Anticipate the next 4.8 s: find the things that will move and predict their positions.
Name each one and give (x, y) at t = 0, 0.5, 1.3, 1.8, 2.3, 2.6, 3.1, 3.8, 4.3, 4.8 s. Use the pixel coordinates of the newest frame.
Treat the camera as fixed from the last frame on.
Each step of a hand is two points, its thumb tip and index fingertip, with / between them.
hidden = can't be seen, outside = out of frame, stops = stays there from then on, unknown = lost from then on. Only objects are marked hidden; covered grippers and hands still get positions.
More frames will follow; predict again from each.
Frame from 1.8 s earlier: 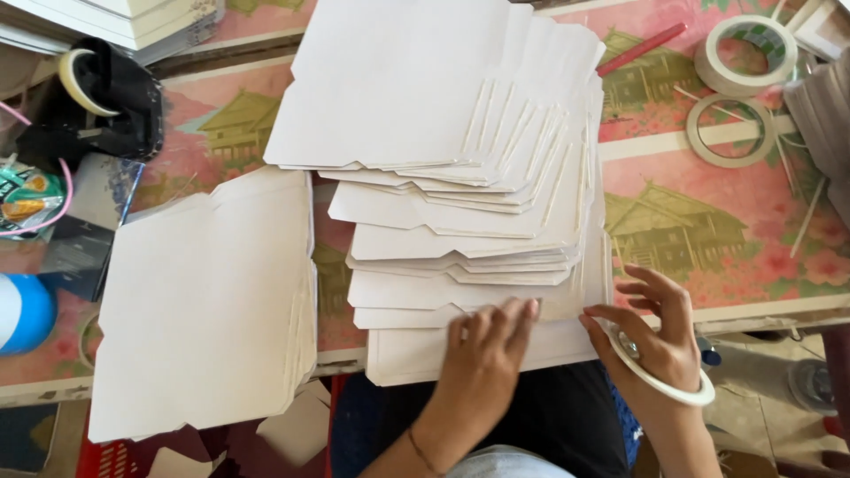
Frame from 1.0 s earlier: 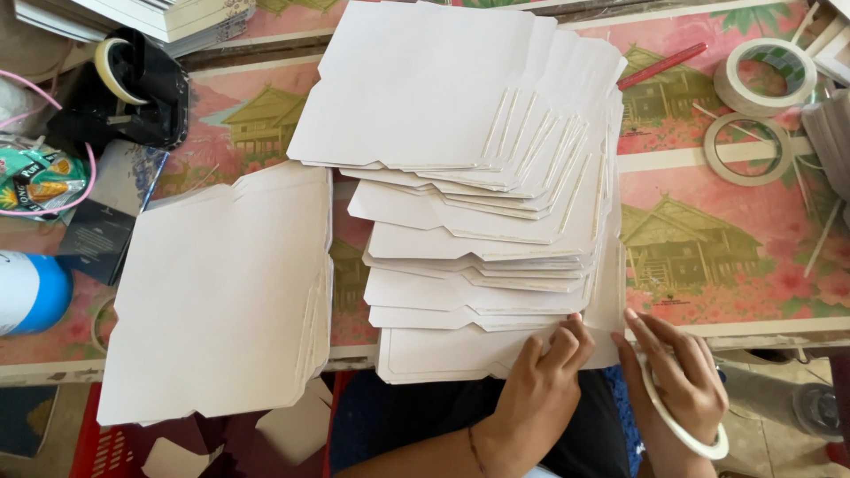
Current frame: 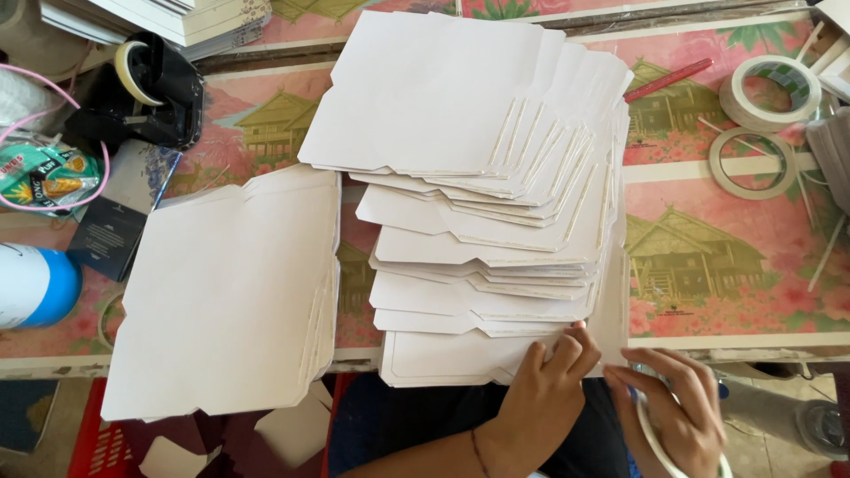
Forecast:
thin white tape roll: (680, 443) (666, 427) (606, 399) (608, 420) (602, 417) (708, 411) (715, 420) (670, 405) (639, 431) (584, 421)
small dark blade: (584, 325) (574, 339) (470, 308) (470, 297) (491, 293) (497, 294) (607, 321) (561, 332) (543, 313) (494, 313)
left hand: (580, 364)/(579, 331) (560, 365)/(572, 327) (460, 355)/(461, 303) (493, 360)/(465, 293) (508, 362)/(487, 289) (509, 366)/(495, 289) (572, 373)/(592, 306) (527, 361)/(557, 330) (501, 340)/(541, 310) (501, 370)/(489, 308)
right hand: (615, 370)/(611, 368) (610, 374)/(610, 361) (560, 368)/(561, 363) (529, 381)/(533, 378) (534, 365)/(536, 359) (623, 358)/(635, 357) (631, 356)/(647, 353) (607, 344)/(603, 333) (572, 380)/(575, 367) (518, 378)/(516, 371)

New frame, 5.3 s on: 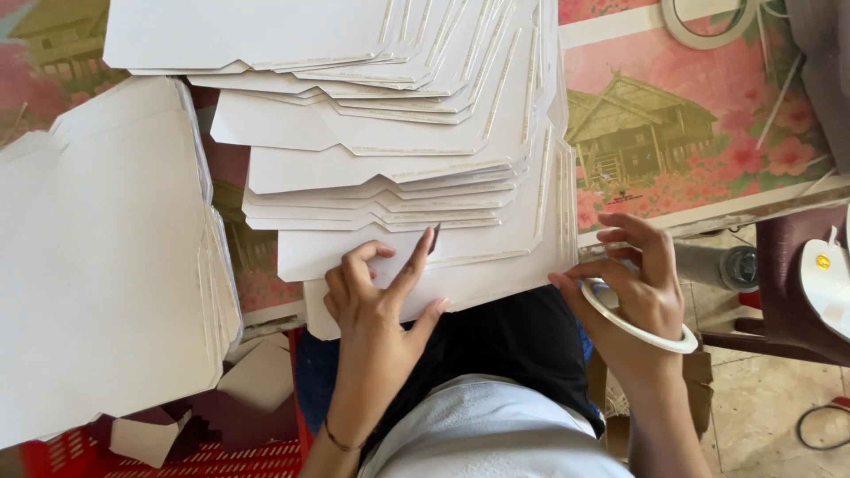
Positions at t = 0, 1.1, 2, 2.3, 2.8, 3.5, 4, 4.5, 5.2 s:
thin white tape roll: (639, 316) (670, 324) (632, 348) (565, 341) (566, 339) (654, 317) (622, 282) (610, 330) (575, 318)
small dark blade: (434, 238) (433, 205) (540, 245) (427, 219) (422, 233) (533, 237) (449, 183) (531, 232) (483, 227)
left hand: (446, 304)/(431, 233) (406, 210)/(422, 196) (516, 276)/(537, 240) (421, 277)/(424, 217) (446, 296)/(416, 228) (535, 311)/(524, 227) (398, 222)/(440, 182) (507, 265)/(528, 224) (477, 270)/(479, 217)
right hand: (556, 276)/(570, 277) (579, 246)/(600, 249) (565, 287)/(565, 281) (490, 306)/(491, 298) (491, 299)/(495, 276) (566, 271)/(585, 271) (540, 237)/(555, 232) (539, 282)/(543, 280) (497, 271)/(494, 257)

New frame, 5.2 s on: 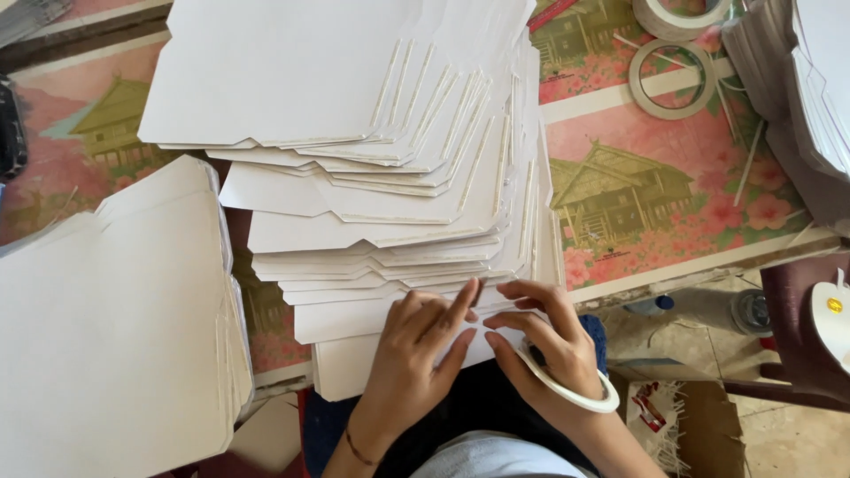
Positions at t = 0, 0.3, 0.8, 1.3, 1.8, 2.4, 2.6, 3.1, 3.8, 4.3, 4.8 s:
thin white tape roll: (568, 377) (554, 365) (552, 373) (547, 373) (554, 365) (562, 362) (562, 365) (554, 374) (579, 402) (546, 406) (542, 406)
small dark blade: (478, 291) (464, 279) (461, 289) (467, 293) (468, 291) (468, 287) (467, 287) (469, 295) (398, 294) (397, 301) (408, 294)
left hand: (475, 330)/(472, 283) (466, 320)/(459, 271) (461, 328)/(458, 281) (464, 329)/(463, 284) (467, 330)/(466, 283) (465, 323)/(465, 279) (465, 321)/(466, 279) (462, 329)/(465, 289) (422, 337)/(393, 290) (437, 354)/(389, 297) (454, 355)/(403, 293)
right hand: (493, 332)/(490, 318) (478, 323)/(478, 309) (474, 333)/(476, 314) (477, 324)/(473, 311) (486, 312)/(476, 295) (489, 316)/(484, 310) (490, 318)/(486, 311) (487, 320)/(484, 314) (502, 352)/(503, 346) (466, 360)/(477, 359) (467, 359)/(477, 357)

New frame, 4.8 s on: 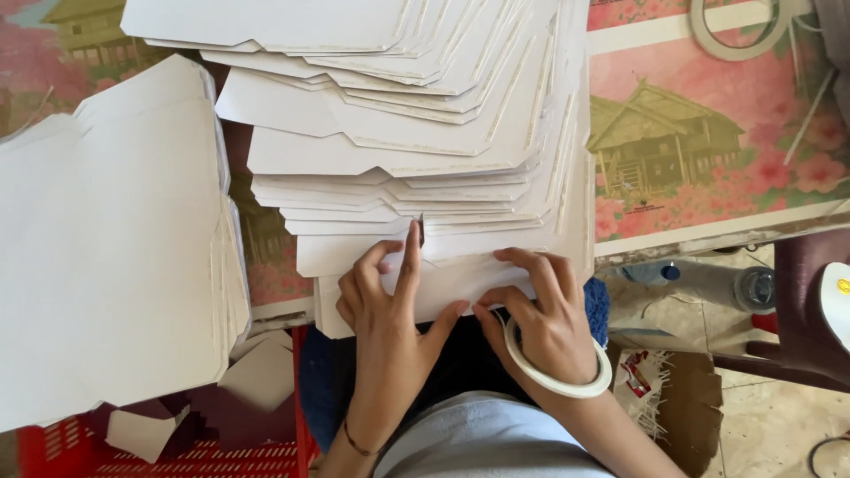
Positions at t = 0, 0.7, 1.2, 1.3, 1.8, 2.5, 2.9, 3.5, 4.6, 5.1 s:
thin white tape roll: (558, 356) (666, 328) (704, 330) (686, 322) (643, 323) (639, 363) (558, 351) (643, 340) (652, 299) (642, 343)
small dark blade: (421, 230) (439, 227) (499, 232) (460, 212) (519, 251) (535, 261) (419, 244) (432, 235) (493, 231) (554, 248)
left hand: (467, 299)/(416, 228) (469, 303)/(438, 225) (451, 284)/(498, 229) (410, 259)/(450, 209) (493, 297)/(516, 252) (498, 299)/(529, 257) (441, 303)/(416, 241) (463, 305)/(428, 232) (444, 270)/(492, 222) (534, 287)/(550, 252)
right hand: (480, 303)/(490, 303) (578, 281)/(591, 283) (602, 271)/(617, 268) (589, 266)/(603, 262) (570, 261)/(561, 250) (570, 303)/(571, 290) (479, 318)/(481, 313) (549, 299)/(555, 287) (571, 256)/(579, 251) (574, 288)/(578, 284)

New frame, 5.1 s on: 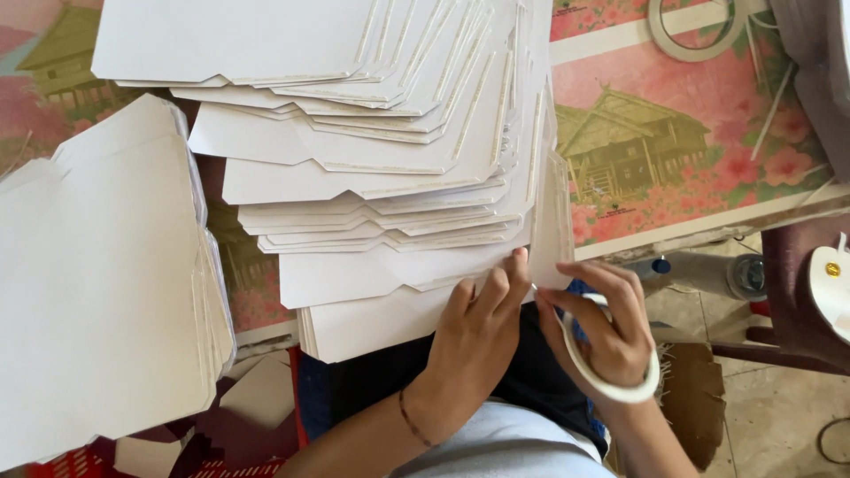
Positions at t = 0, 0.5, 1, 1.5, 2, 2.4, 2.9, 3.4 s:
thin white tape roll: (611, 348) (539, 355) (649, 335) (654, 339) (619, 312) (616, 330) (565, 358) (589, 351)
small dark blade: (526, 256) (422, 257) (427, 252) (528, 242) (458, 226) (523, 263) (433, 252) (435, 247)
left hand: (509, 296)/(523, 260) (436, 314)/(416, 254) (447, 316)/(423, 250) (534, 317)/(514, 236) (401, 266)/(449, 222) (495, 299)/(518, 261) (443, 308)/(427, 248) (460, 315)/(429, 245)
right hand: (545, 296)/(549, 292) (461, 327)/(460, 323) (551, 303)/(562, 292) (571, 283)/(581, 281) (546, 266)/(548, 260) (546, 278)/(549, 276) (484, 326)/(486, 320) (504, 320)/(509, 294)

